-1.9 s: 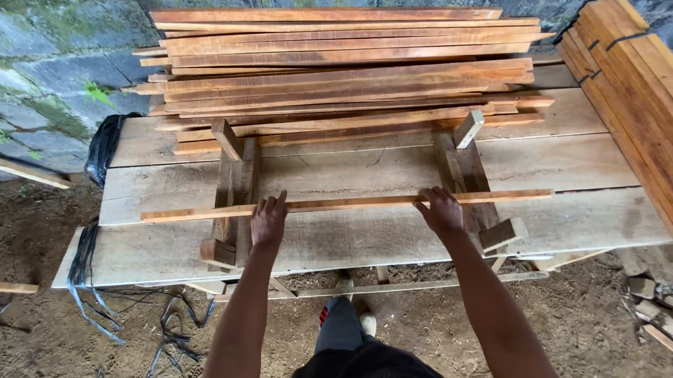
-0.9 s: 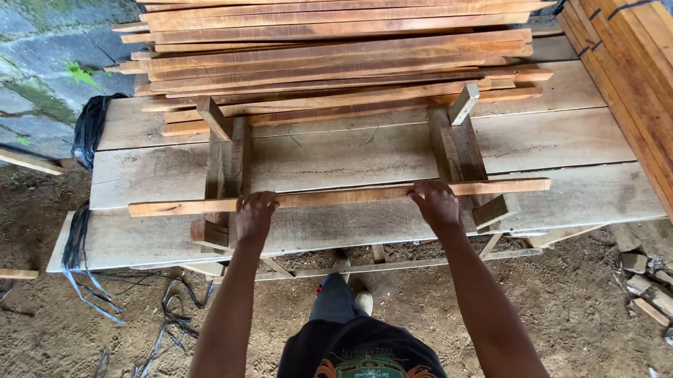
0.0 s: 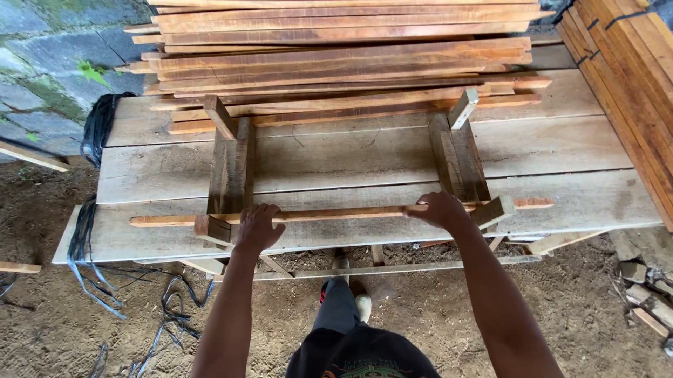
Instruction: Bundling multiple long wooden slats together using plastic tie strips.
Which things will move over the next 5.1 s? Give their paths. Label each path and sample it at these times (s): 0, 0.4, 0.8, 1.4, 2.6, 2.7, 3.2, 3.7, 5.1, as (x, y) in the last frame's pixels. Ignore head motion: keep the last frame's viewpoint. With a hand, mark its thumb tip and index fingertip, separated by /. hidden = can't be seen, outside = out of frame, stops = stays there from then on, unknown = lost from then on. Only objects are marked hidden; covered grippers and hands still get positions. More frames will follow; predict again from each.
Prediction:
long wooden slat: (343, 68) (343, 68) (343, 68) (343, 68) (337, 66) (333, 71) (336, 121) (339, 132) (349, 153)
left hand: (282, 225)/(278, 215) (289, 185)/(279, 192) (278, 126)/(273, 128) (273, 72)/(270, 54) (280, 66)/(270, 55) (276, 70)/(267, 58) (275, 124)/(265, 118) (284, 135)/(280, 122) (285, 159)/(280, 149)
right hand: (408, 213)/(418, 208) (410, 176)/(418, 178) (399, 110)/(406, 113) (376, 68)/(377, 48) (392, 62)/(400, 49) (394, 71)/(403, 59) (393, 117)/(400, 103) (387, 135)/(390, 125) (393, 148)/(394, 144)

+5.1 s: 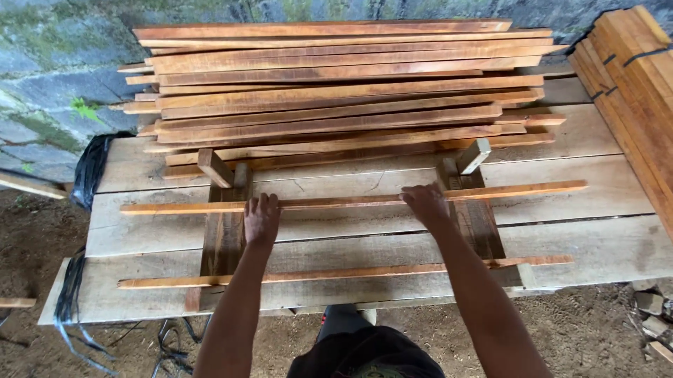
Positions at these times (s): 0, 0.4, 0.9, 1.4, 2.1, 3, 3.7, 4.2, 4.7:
long wooden slat: (352, 201) (353, 204) (355, 210) (358, 218) (355, 225) (357, 236) (358, 262) stops
left hand: (282, 210)/(276, 201) (282, 212)/(279, 209) (284, 226)/(278, 208) (282, 237)/(278, 223) (279, 234)/(275, 226) (281, 240)/(282, 237) (280, 250)/(277, 261) (282, 184)/(277, 195) (278, 111)/(273, 100)
right hand: (402, 196)/(402, 191) (399, 203)/(400, 198) (400, 212)/(406, 205) (400, 220)/(411, 213) (404, 224)/(410, 219) (407, 236)/(414, 230) (415, 238)/(427, 255) (408, 168)/(417, 179) (395, 98)/(396, 88)

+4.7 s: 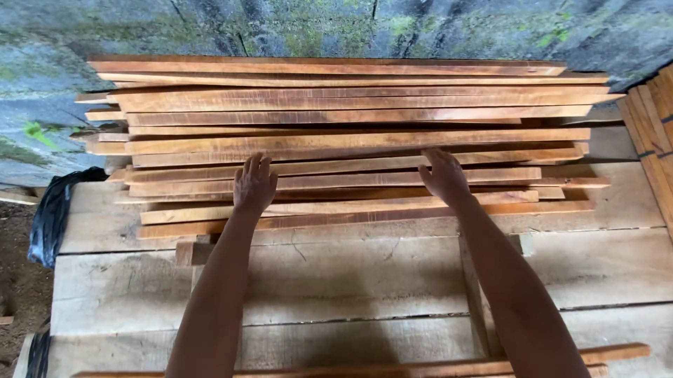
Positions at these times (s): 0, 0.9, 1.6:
long wooden slat: (357, 141) (360, 157) (374, 274)
left hand: (275, 175)/(269, 161) (278, 169)/(267, 158) (259, 290)/(251, 273)
right hand: (422, 168)/(423, 152) (431, 166)/(445, 150) (451, 278)/(467, 256)

